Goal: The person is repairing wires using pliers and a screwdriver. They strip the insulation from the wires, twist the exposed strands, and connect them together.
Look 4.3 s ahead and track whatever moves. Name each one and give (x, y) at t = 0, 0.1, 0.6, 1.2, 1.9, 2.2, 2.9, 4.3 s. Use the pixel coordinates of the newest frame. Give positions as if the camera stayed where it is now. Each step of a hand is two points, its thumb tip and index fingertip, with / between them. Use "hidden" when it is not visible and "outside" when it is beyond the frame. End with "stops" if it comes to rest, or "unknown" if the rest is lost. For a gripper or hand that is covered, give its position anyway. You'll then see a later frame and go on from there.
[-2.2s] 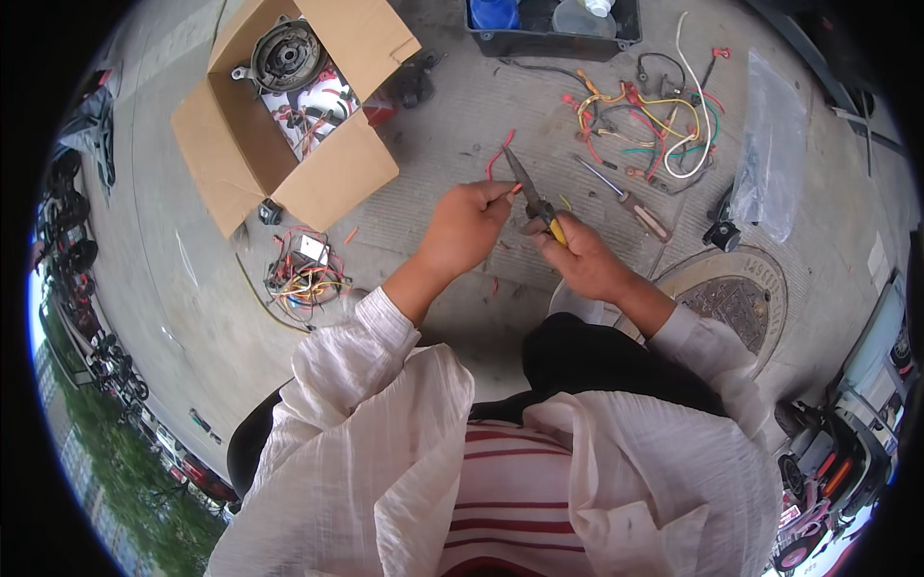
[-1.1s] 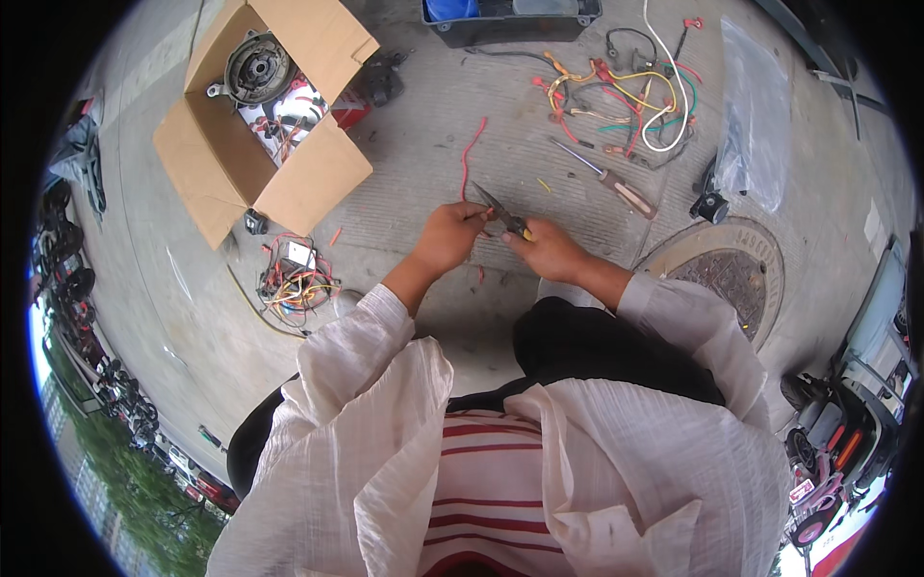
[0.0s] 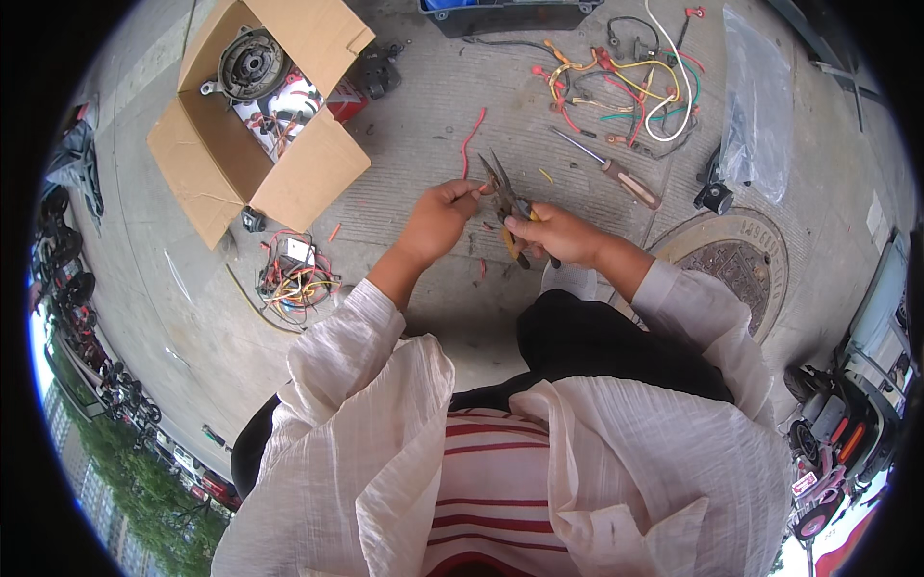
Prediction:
yellow-handled needle-nose pliers: (513, 206) (517, 202) (533, 170) (511, 191) (517, 202) (520, 206) (521, 205) (515, 193)
short orange wire piece: (484, 189) (482, 184) (498, 199) (467, 202) hidden hidden hidden hidden
left hand: (477, 197)/(486, 190) (477, 194)/(486, 187) (493, 207)/(499, 201) (487, 208)/(484, 217) (304, 242)/(311, 244) (292, 261)/(296, 260) (293, 251)/(293, 247) (331, 132)/(351, 123)
right hand: (506, 221)/(509, 233) (508, 211)/(513, 228) (511, 198)/(517, 191) (506, 214)/(513, 192) (515, 221)/(526, 222) (518, 223)/(534, 240) (518, 221)/(533, 237) (513, 215)/(511, 229)

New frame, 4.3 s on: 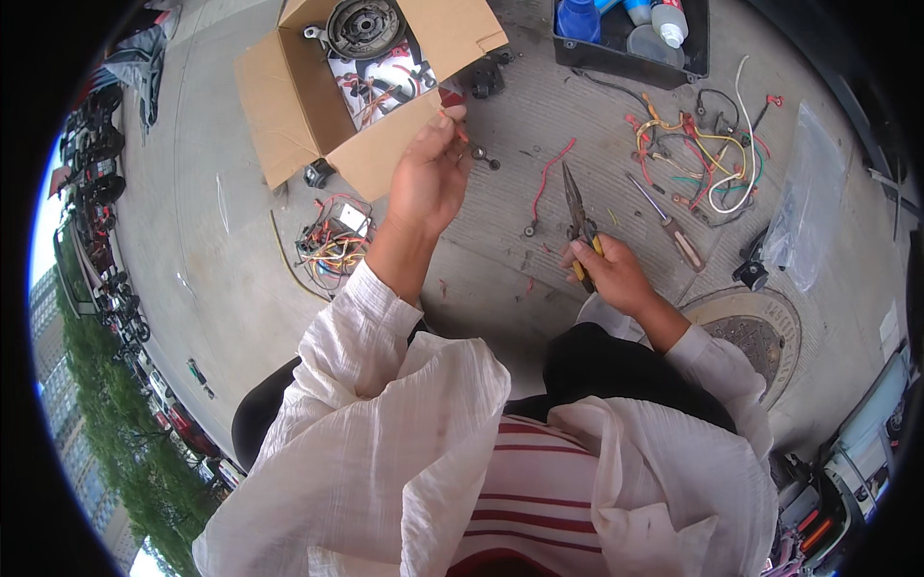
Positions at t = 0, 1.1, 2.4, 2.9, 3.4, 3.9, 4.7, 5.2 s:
yellow-handled needle-nose pliers: (582, 225) (575, 219) (577, 243) (575, 240) (572, 252) (565, 270) (568, 256) (575, 268)
short orange wire piece: (459, 130) (560, 194) (557, 235) (557, 225) (555, 237) (547, 262) (552, 242) (556, 251)
small metal ring terminal: (488, 160) (586, 181) (583, 218) stops
left hand: (439, 116)/(459, 115) (547, 201)/(546, 200) (558, 237)/(551, 238) (558, 226)/(552, 234) (556, 236)/(547, 245) (548, 261)/(546, 270) (555, 239)/(554, 253) (562, 247)/(558, 257)
right hand: (576, 244)/(570, 257) (573, 258)/(549, 242) (569, 258)/(589, 269) (568, 264)/(571, 254) (560, 272)/(572, 280) (559, 283)/(576, 294) (560, 277)/(564, 273) (560, 282)/(572, 293)

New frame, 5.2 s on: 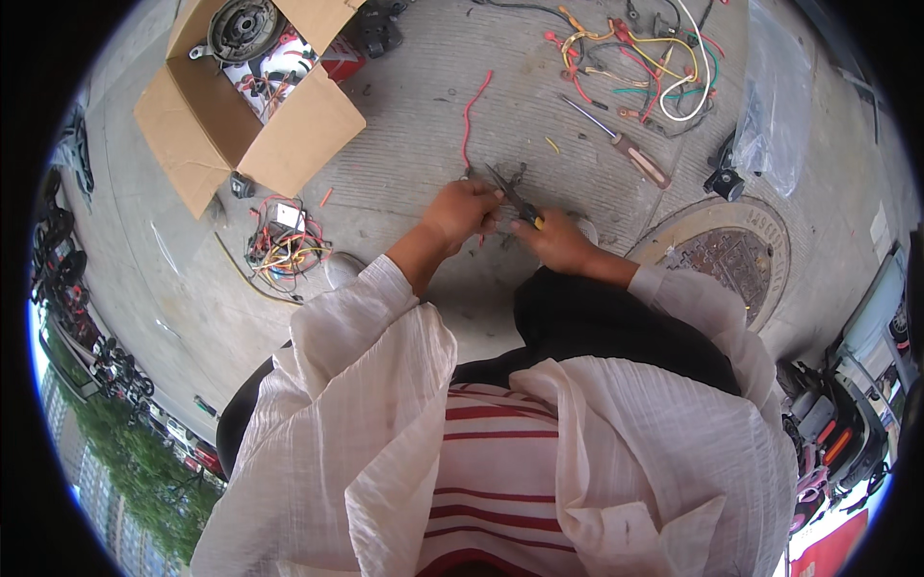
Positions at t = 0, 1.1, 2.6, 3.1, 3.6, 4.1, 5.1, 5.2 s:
yellow-handled needle-nose pliers: (523, 208) (525, 190) (556, 110) stops
short orange wire piece: (498, 195) (504, 178) (514, 168) (516, 169) (502, 141) (518, 146) (513, 138) (513, 138)
left hand: (502, 189)/(502, 200) (502, 182)/(499, 185) (505, 172)/(512, 172) (511, 178)/(515, 177) (493, 151)/(505, 149) (506, 154)/(520, 153) (491, 126)/(506, 138) (492, 126)/(506, 138)
right hand: (511, 226)/(528, 235) (520, 210)/(534, 205) (529, 167)/(534, 157) (547, 159)/(546, 149) (556, 147)/(556, 137) (538, 158)/(536, 141) stops

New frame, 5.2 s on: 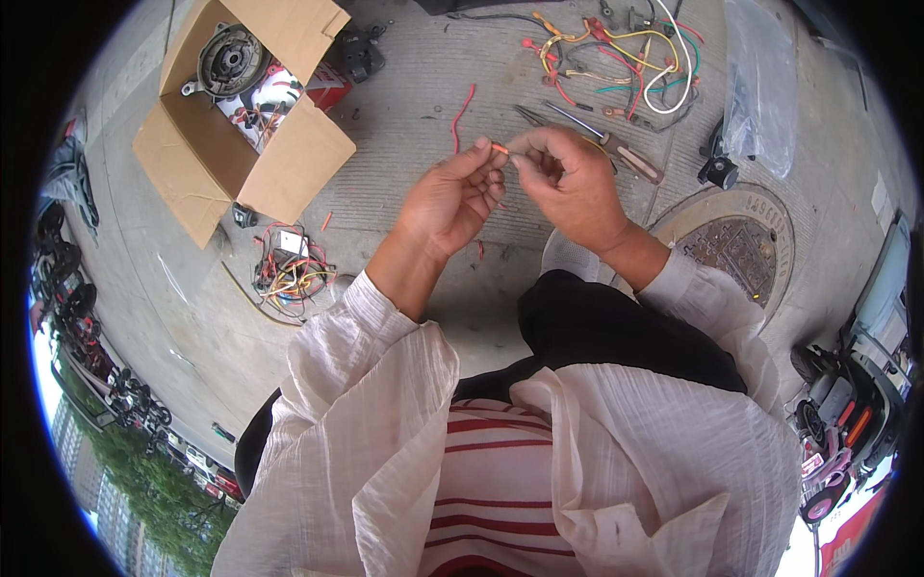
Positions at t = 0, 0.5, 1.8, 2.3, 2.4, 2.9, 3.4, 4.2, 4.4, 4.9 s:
short orange wire piece: (500, 149) (503, 150) (485, 140) (490, 163) (489, 161) (493, 171) (497, 177) (401, 116) (390, 131) (350, 195)
left hand: (478, 139)/(493, 150) (482, 141)/(492, 148) (476, 137)/(481, 143) (485, 159)/(495, 165) (482, 157)/(492, 164) (484, 165)/(497, 173) (495, 177)/(503, 181) (381, 120)/(396, 119) (380, 128)/(392, 127) (348, 196)/(351, 206)
right hand: (519, 163)/(519, 150) (519, 165)/(525, 149) (552, 148)/(557, 138) (537, 156)/(533, 147) (534, 160)/(530, 151) (527, 164)/(524, 156) (521, 172)/(505, 155) (537, 157)/(537, 149) (522, 188)/(523, 180) (494, 190)/(503, 178)

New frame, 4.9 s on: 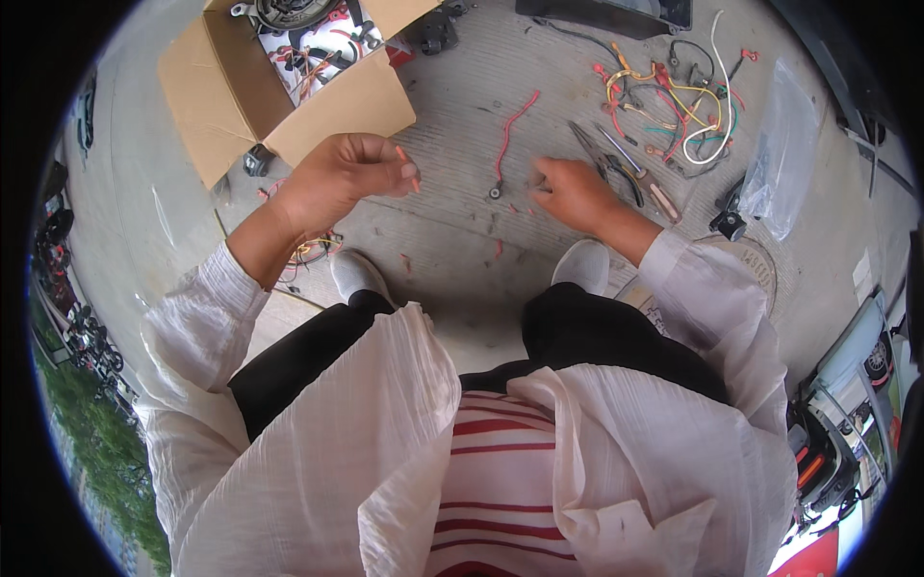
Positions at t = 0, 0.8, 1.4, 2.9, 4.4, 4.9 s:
short orange wire piece: (409, 169) (403, 217) (391, 198) (400, 211) (382, 205) (383, 207)
left hand: (407, 169)/(405, 180) (401, 220)/(402, 227) (388, 199)/(397, 207) (403, 221)/(404, 228) (402, 221)/(402, 229) (400, 228)/(402, 234)
right hand: (531, 197)/(541, 186) (452, 193)/(473, 194) (416, 193)/(407, 186) (405, 203)/(417, 218) (414, 188)/(411, 208) (405, 200)/(411, 215)

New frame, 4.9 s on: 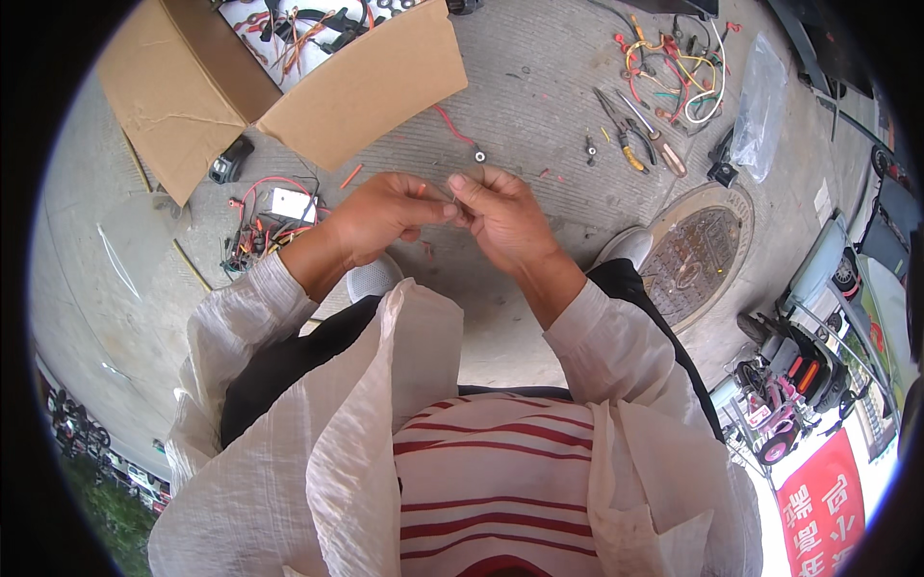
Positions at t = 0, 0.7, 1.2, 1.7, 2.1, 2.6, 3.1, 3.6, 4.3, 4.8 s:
short orange wire piece: (423, 189) (412, 183) (412, 183) (410, 182) stops
left hand: (452, 210)/(450, 217) (441, 201)/(439, 208) (441, 201)/(438, 207) (442, 200)/(437, 207) (440, 196)/(438, 204) stops
right hand: (455, 177)/(462, 194) (527, 171)/(539, 174) (536, 174)/(544, 168) (539, 169)/(545, 163) (540, 168)/(546, 162) (558, 175)/(565, 168) (551, 171)/(557, 167) (549, 169)/(554, 163) (542, 176)/(547, 165) (531, 179)/(525, 171)

